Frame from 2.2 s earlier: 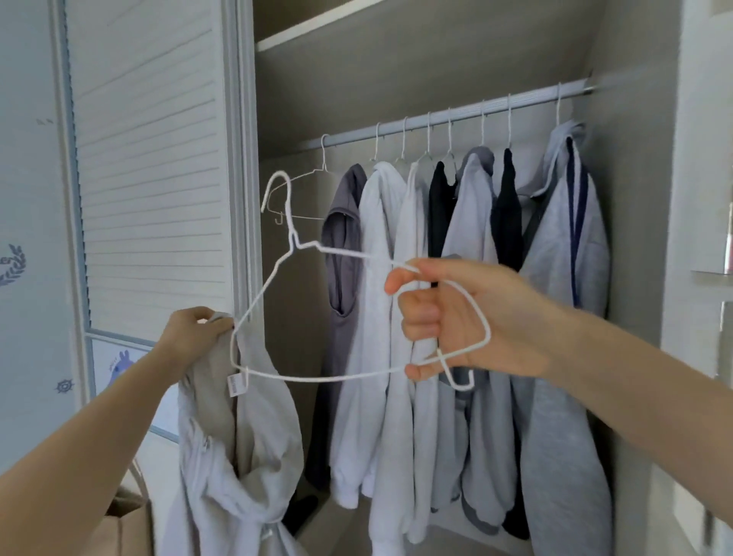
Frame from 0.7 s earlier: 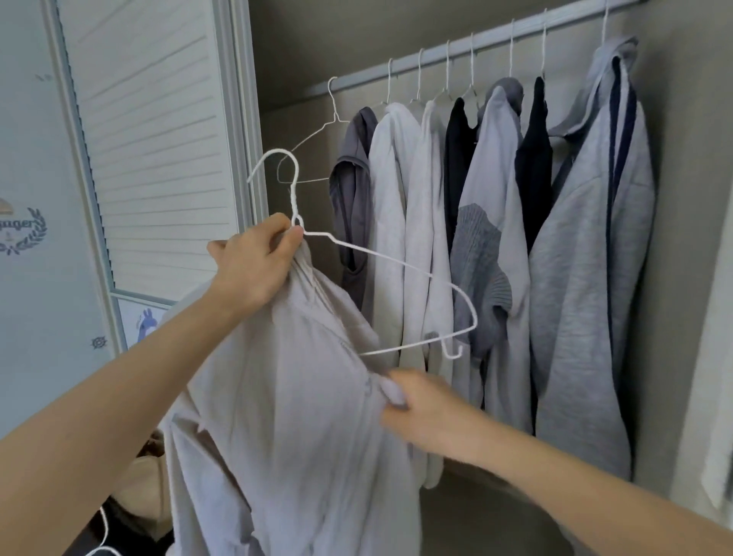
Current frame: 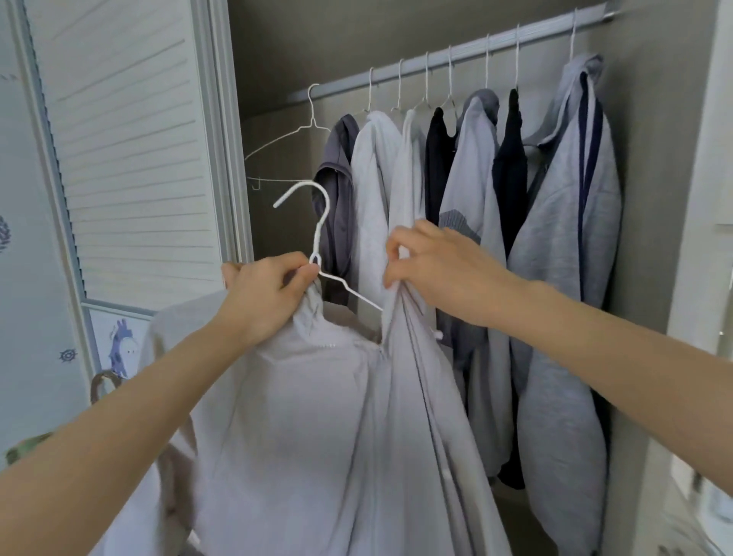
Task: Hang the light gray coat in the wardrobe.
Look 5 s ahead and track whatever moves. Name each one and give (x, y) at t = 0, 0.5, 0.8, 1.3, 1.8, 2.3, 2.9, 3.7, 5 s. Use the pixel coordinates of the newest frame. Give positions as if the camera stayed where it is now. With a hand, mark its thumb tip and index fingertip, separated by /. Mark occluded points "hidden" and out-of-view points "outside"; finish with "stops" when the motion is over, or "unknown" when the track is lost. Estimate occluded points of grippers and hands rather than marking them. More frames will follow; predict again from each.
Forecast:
light gray zip coat: (321, 441) (349, 437) (350, 422) (315, 408) (340, 381) (359, 333) (280, 292) (309, 231) (286, 311)
white wire hanger: (326, 281) (309, 261) (329, 234) (297, 214) (325, 194) (318, 139) (261, 73) (334, 109) (306, 128)
left hand: (309, 256)/(304, 285) (295, 238)/(299, 263) (297, 241)/(298, 254) (232, 234)/(242, 246) (240, 229)/(240, 250) (270, 206)/(270, 183) (274, 209)/(253, 158) (306, 237)/(284, 198) (272, 316)/(266, 282)
right hand: (422, 270)/(387, 277) (385, 283)/(405, 302) (402, 244)/(402, 257) (405, 253)/(398, 268) (403, 217)/(384, 228) (406, 151)/(405, 163) (265, 97)/(266, 85) (305, 123)/(331, 121) (286, 211)/(287, 187)

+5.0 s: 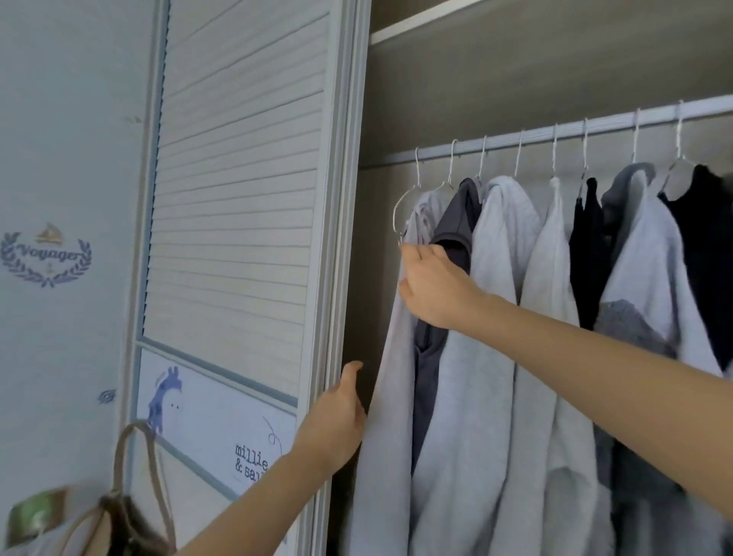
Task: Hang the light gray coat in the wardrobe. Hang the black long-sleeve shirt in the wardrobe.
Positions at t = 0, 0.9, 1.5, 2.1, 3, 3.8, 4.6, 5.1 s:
light gray zip coat: (387, 401) (402, 339) stops

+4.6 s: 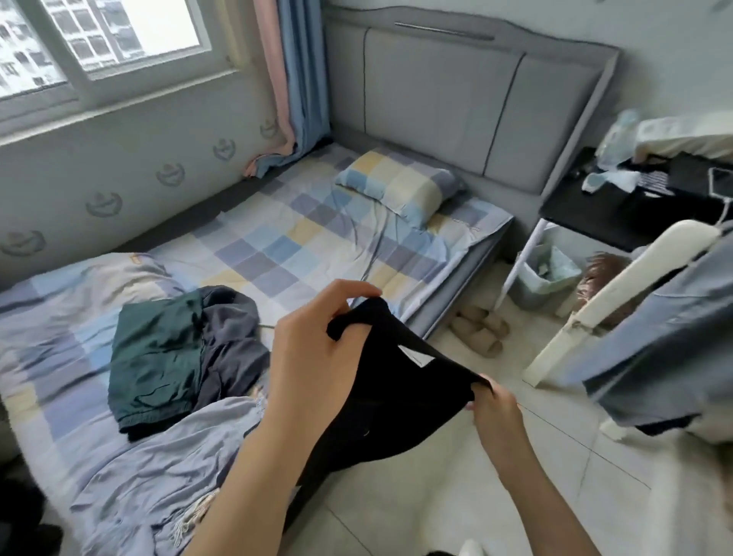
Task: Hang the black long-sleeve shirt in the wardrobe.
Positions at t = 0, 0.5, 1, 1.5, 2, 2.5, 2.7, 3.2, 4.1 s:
black long-sleeve shirt: (395, 395) outside outside outside outside outside outside outside outside
left hand: (353, 332)/(383, 297) (625, 337)/(641, 345) outside outside outside outside outside unknown
right hand: (472, 381)/(456, 392) outside outside outside outside outside outside unknown

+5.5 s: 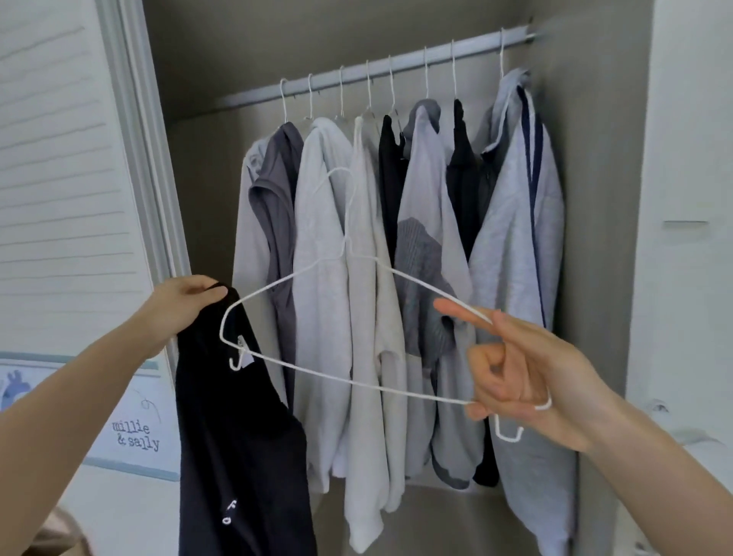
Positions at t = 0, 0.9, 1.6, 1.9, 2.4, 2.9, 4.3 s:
white wire hanger: (361, 315) (337, 320) (317, 345) (303, 361) (220, 416) (224, 437) (319, 474)
black long-sleeve shirt: (240, 447) (300, 470) (245, 533) outside outside outside outside
left hand: (226, 290)/(228, 299) (293, 285)/(310, 285) (283, 312)/(302, 326) (270, 328)/(286, 343) (187, 399)/(187, 423) (196, 430)/(200, 454) (292, 480)/(297, 462)
right hand: (488, 310)/(435, 302) (441, 346)/(394, 337) (304, 485)/(273, 460) (238, 546)/(237, 496) (380, 496)/(376, 505) (411, 462)/(401, 466) (395, 458)/(395, 478)

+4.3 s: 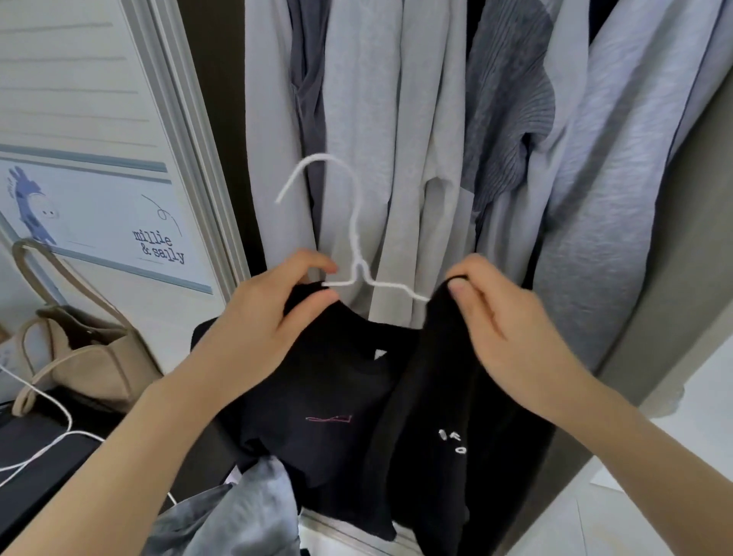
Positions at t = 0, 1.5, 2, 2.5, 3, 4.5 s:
white wire hanger: (362, 287) outside outside outside outside outside
black long-sleeve shirt: (384, 418) (368, 148) (226, 64) (255, 34) (289, 29) (255, 159)
left hand: (332, 289)/(336, 274) (198, 7)/outside outside outside (266, 15)/outside (240, 197)/(239, 173)
right hand: (455, 279)/(449, 300) outside outside outside outside (254, 79)/(250, 37)

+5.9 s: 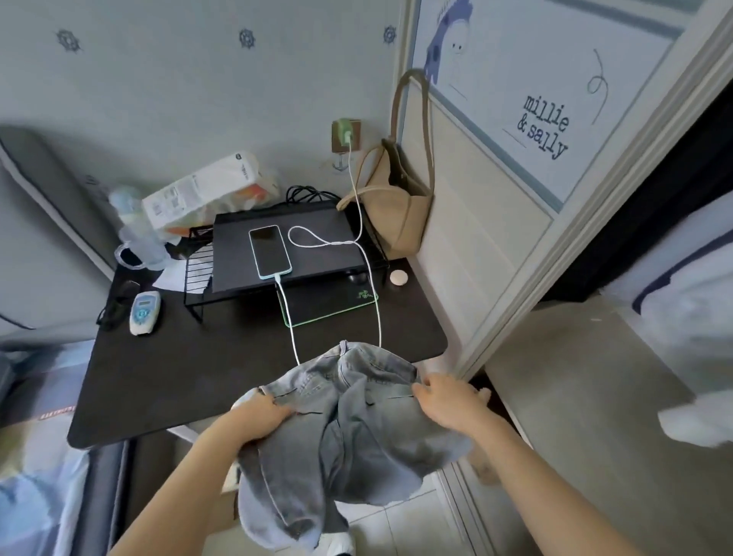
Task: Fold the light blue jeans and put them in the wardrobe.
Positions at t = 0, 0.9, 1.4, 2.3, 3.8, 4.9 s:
light blue jeans: (344, 436) (336, 391) (395, 486) hidden hidden outside
left hand: (292, 406)/(276, 410) (267, 334)/(274, 333) (250, 436)/(298, 429) unknown
right hand: (417, 384)/(428, 389) (442, 346)/(444, 346) (471, 424)/(473, 388) unknown

